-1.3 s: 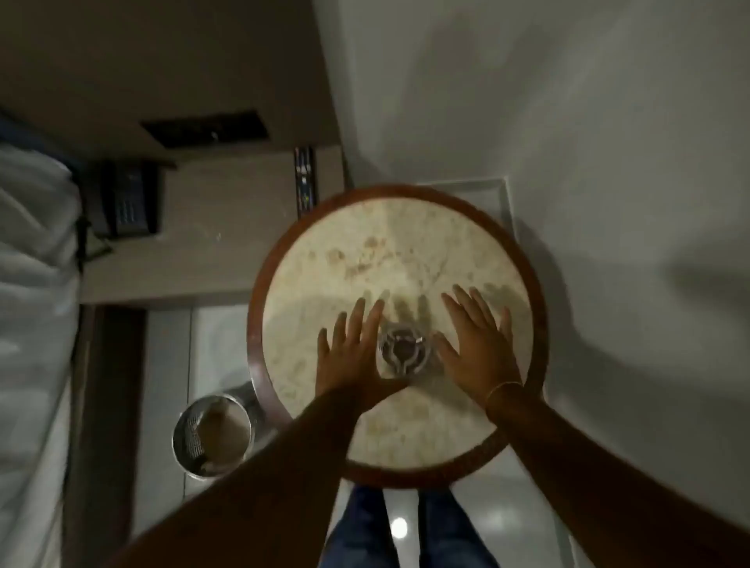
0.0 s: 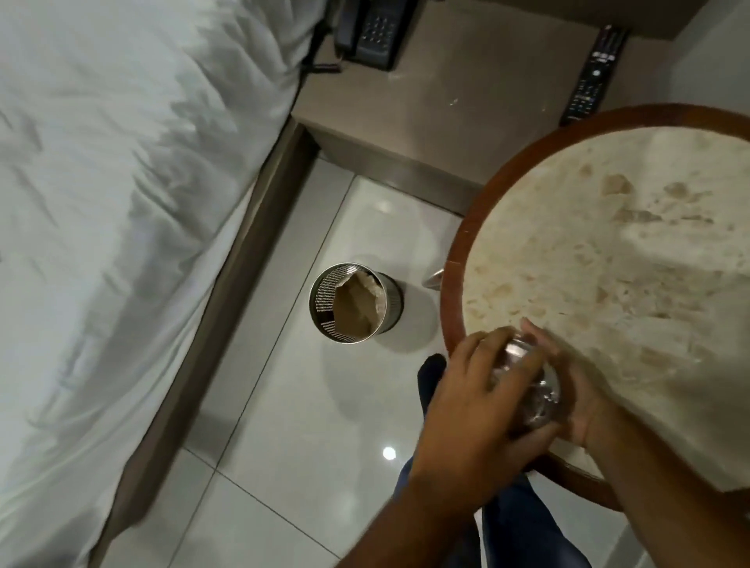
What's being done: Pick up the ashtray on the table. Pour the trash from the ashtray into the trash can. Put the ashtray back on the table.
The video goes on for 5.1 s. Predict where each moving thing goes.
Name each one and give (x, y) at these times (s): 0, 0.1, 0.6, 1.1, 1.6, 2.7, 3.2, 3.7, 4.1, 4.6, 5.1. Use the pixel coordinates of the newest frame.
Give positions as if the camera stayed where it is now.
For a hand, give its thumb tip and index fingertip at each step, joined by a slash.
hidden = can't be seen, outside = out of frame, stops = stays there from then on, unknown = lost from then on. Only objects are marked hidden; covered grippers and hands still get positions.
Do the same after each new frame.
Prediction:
round metal ashtray bowl: (530, 379) (474, 358) (353, 296) (324, 306) (321, 308) (323, 309) (328, 313) (353, 306) (418, 315) (585, 328) (659, 311)
ring-shaped metal ashtray lid: (521, 382) (448, 380) (316, 437) (322, 431) (330, 433) (324, 392) (327, 387) (299, 369) (383, 316) (585, 323) (657, 308)
left hand: (558, 420)/(541, 341) (488, 409)/(452, 336) (355, 436)/(304, 398) (349, 416)/(302, 399) (355, 420)/(311, 402) (344, 387)/(309, 373) (347, 382)/(312, 368) (323, 355)/(284, 345) (421, 327)/(383, 270) (628, 364)/(601, 285) (669, 350)/(687, 288)
right hand: (525, 322)/(487, 340) (475, 310)/(437, 340) (333, 289)/(342, 286) (311, 324)/(318, 292) (310, 327)/(316, 297) (312, 330)/(317, 302) (312, 327)/(315, 295) (349, 274)/(346, 291) (425, 280)/(397, 296) (626, 306)/(562, 309) outside/(743, 423)

